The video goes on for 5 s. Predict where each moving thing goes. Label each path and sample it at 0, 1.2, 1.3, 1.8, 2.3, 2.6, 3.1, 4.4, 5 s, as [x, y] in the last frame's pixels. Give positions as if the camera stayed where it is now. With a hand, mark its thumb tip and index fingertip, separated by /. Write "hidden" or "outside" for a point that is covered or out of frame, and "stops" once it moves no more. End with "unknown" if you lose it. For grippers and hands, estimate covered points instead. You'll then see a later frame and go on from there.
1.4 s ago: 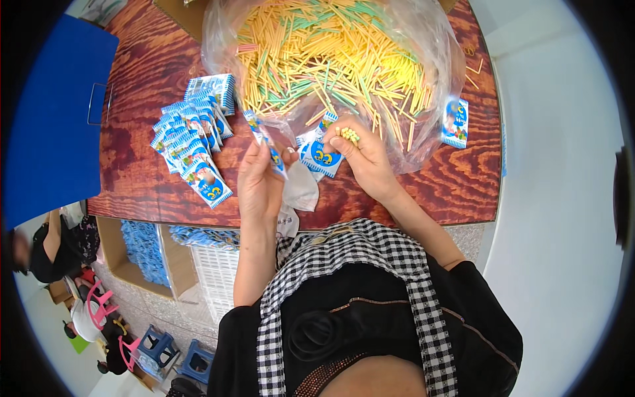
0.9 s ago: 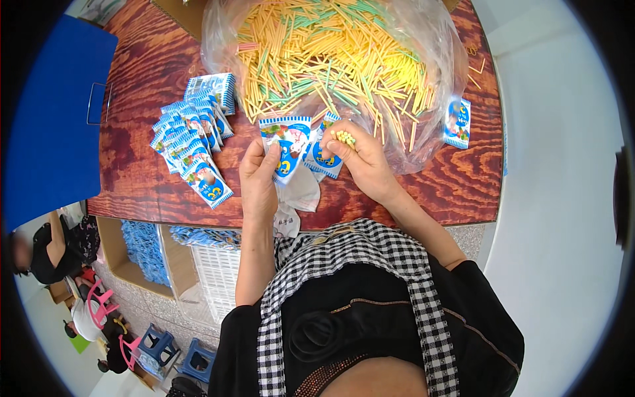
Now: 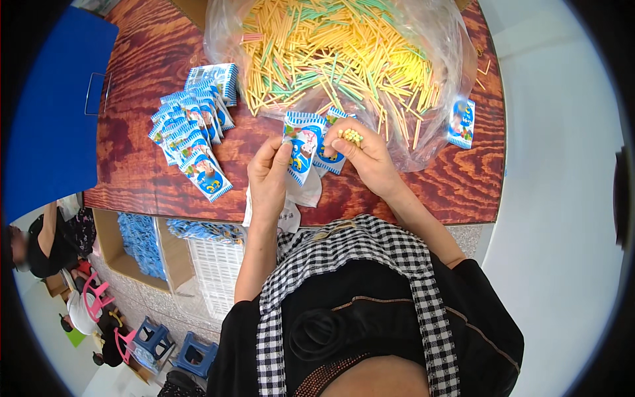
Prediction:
blue and white candy packet: [303, 145] [330, 155] [329, 152] [325, 153] [338, 158] [323, 162] [225, 179] hidden hidden
bundle of yellow candy sticks: [350, 136] [336, 134] hidden hidden hidden hidden hidden hidden hidden
few yellow candy sticks: hidden hidden hidden [378, 108] [361, 118] hidden hidden hidden hidden
left hand: [287, 145]/[296, 141] [317, 154]/[323, 145] [314, 153]/[320, 140] [305, 152]/[311, 137] [318, 158]/[325, 143] [310, 158]/[316, 145] [223, 183]/[224, 174] [226, 127]/[160, 142] [218, 116]/[149, 133]
right hand: [332, 142]/[328, 144] [346, 120]/[325, 119] [346, 119]/[315, 111] [377, 118]/[388, 121] [364, 123]/[384, 91] [330, 150]/[333, 141] [317, 162]/[314, 158] [166, 123]/[161, 103] [165, 125]/[158, 121]

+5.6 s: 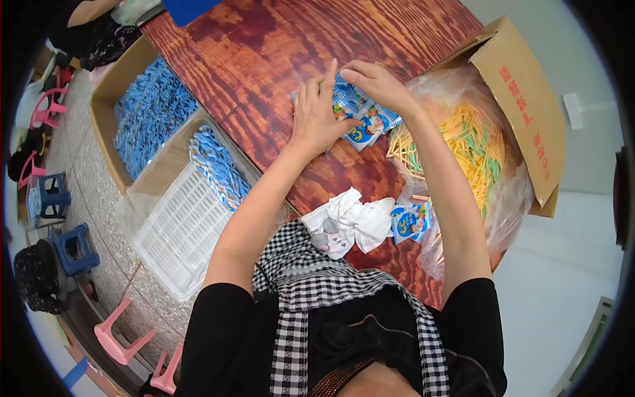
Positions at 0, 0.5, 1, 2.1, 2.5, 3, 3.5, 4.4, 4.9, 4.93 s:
pile of blue and white candy packets: [357, 109] [355, 108] [352, 111] [225, 206] [229, 206] [231, 206] [231, 215] [251, 206] stops
blue and white candy packet: [410, 221] [410, 221] [410, 221] [410, 221] [410, 221] [410, 221] [410, 221] [407, 224] [421, 233] [423, 235]
left hand: [356, 123]/[333, 62] [354, 124]/[337, 62] [359, 115]/[336, 65] [232, 208]/[213, 186] [238, 225]/[216, 192] [227, 217]/[218, 196] [219, 217]/[206, 196] [252, 199]/[253, 172] [404, 219]/[408, 213] [401, 222]/[403, 215]
right hand: [345, 76]/[343, 75] [373, 95]/[385, 95] [355, 90]/[354, 83] [235, 203]/[234, 200] [245, 194]/[244, 187] [245, 233]/[241, 229] [253, 229]/[253, 225] [407, 219]/[417, 214] [420, 229]/[428, 226] [422, 229]/[429, 225]

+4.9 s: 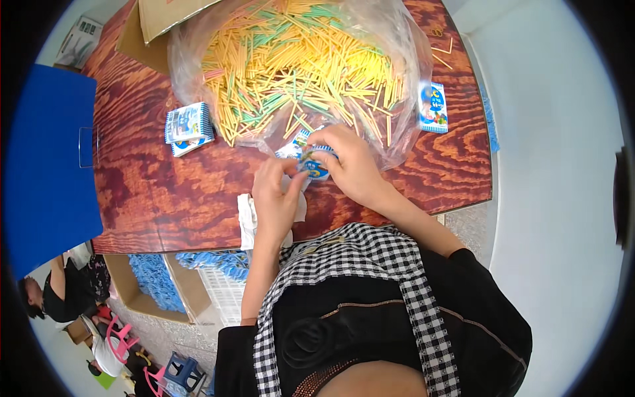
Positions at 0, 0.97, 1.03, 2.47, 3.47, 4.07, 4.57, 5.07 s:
blue and white candy packet: [315, 164] [302, 160] [302, 160] [358, 162] [361, 160] [278, 106] [295, 92] [282, 101]
bundle of yellow candy sticks: hidden hidden hidden hidden [372, 77] [353, 66] [332, 79] [337, 72]
left hand: [297, 171]/[291, 165] [288, 167]/[286, 168] [289, 165]/[287, 166] [344, 164]/[348, 158] [342, 164]/[341, 158] [283, 124]/[290, 116] [303, 104]/[310, 87] [289, 116]/[298, 104]
right hand: [317, 154]/[319, 144] [362, 84]/[358, 80] [380, 74]/[374, 66] [375, 62]/[375, 60] [383, 88]/[377, 81] [343, 64]/[338, 76] [317, 88]/[332, 54] [317, 80]/[317, 76]

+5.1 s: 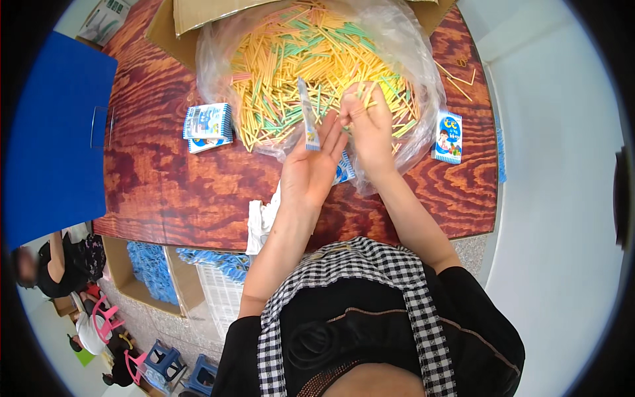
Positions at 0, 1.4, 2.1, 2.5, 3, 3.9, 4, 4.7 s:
blue and white candy packet: [309, 115] [358, 172] [303, 173] [312, 178] [309, 185] [303, 183] [299, 180] [268, 189]
bundle of yellow candy sticks: [365, 94] hidden [342, 142] [341, 149] [359, 136] [335, 163] [337, 164] [332, 171]
left hand: [313, 130]/[322, 119] [332, 166]/[335, 161] [298, 175]/[301, 179] [306, 176]/[303, 179] [297, 185]/[300, 185] [296, 175]/[307, 164] [289, 173]/[301, 164] [257, 188]/[264, 184]
right hand: [345, 99]/[345, 95] [324, 173]/[316, 147] [330, 145]/[326, 146] [324, 156]/[317, 149] [341, 139]/[335, 138] [319, 165]/[313, 163] [319, 167]/[314, 167] [316, 174]/[309, 175]

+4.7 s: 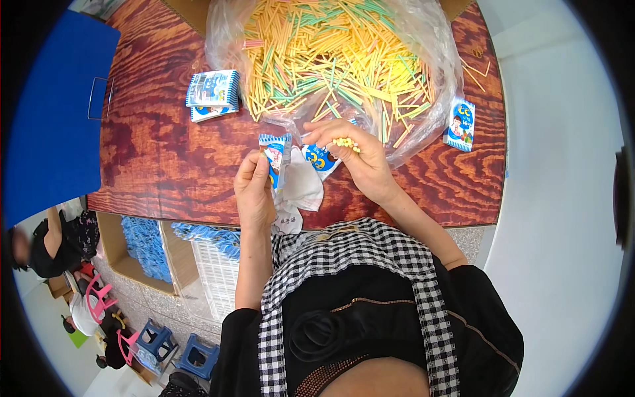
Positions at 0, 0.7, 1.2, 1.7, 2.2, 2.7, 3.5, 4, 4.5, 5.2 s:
blue and white candy packet: [273, 161] [286, 165] [323, 163] [301, 167] [300, 168] [299, 166] [306, 173] [323, 160] [320, 164] [318, 162]
bundle of yellow candy sticks: [346, 144] [347, 144] [347, 97] [346, 134] [345, 142] [341, 146] [353, 134] [338, 108] [328, 136] hidden
left hand: [261, 159]/[269, 155] [270, 163]/[277, 161] [310, 160]/[315, 158] [288, 166]/[295, 163] [287, 166]/[294, 165] [286, 165]/[293, 164] [291, 169]/[294, 165] [310, 157]/[316, 155] [306, 158]/[311, 153] [300, 161]/[304, 151]
right hand: [328, 146]/[321, 146] [331, 144]/[321, 144] [337, 95]/[321, 104] [330, 136]/[320, 136] [330, 142]/[319, 140] [329, 147]/[317, 144] [334, 135]/[323, 137] [340, 87]/[322, 102] [329, 125]/[305, 127] [385, 126]/[396, 128]

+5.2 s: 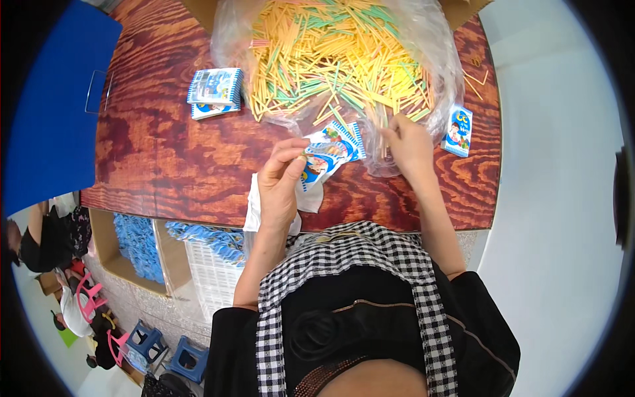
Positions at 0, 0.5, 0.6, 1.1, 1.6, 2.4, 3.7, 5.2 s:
blue and white candy packet: [319, 164] [318, 166] [316, 166] [307, 169] [289, 173] [272, 165] [214, 118] [214, 118]
green candy stick: hidden [337, 129] [326, 136] hidden hidden hidden hidden hidden
left hand: [302, 162]/[305, 152] [304, 163]/[306, 153] [302, 162]/[304, 152] [297, 168]/[295, 156] [293, 164]/[283, 158] [286, 163]/[287, 150] [275, 174]/[273, 158] [317, 157]/[308, 144]
right hand: [384, 130]/[395, 132] [334, 140]/[348, 115] [330, 140]/[335, 126] [315, 138]/[320, 131] [305, 157]/[309, 151] [284, 152]/[280, 141] [352, 127]/[347, 112] [340, 147]/[341, 120]

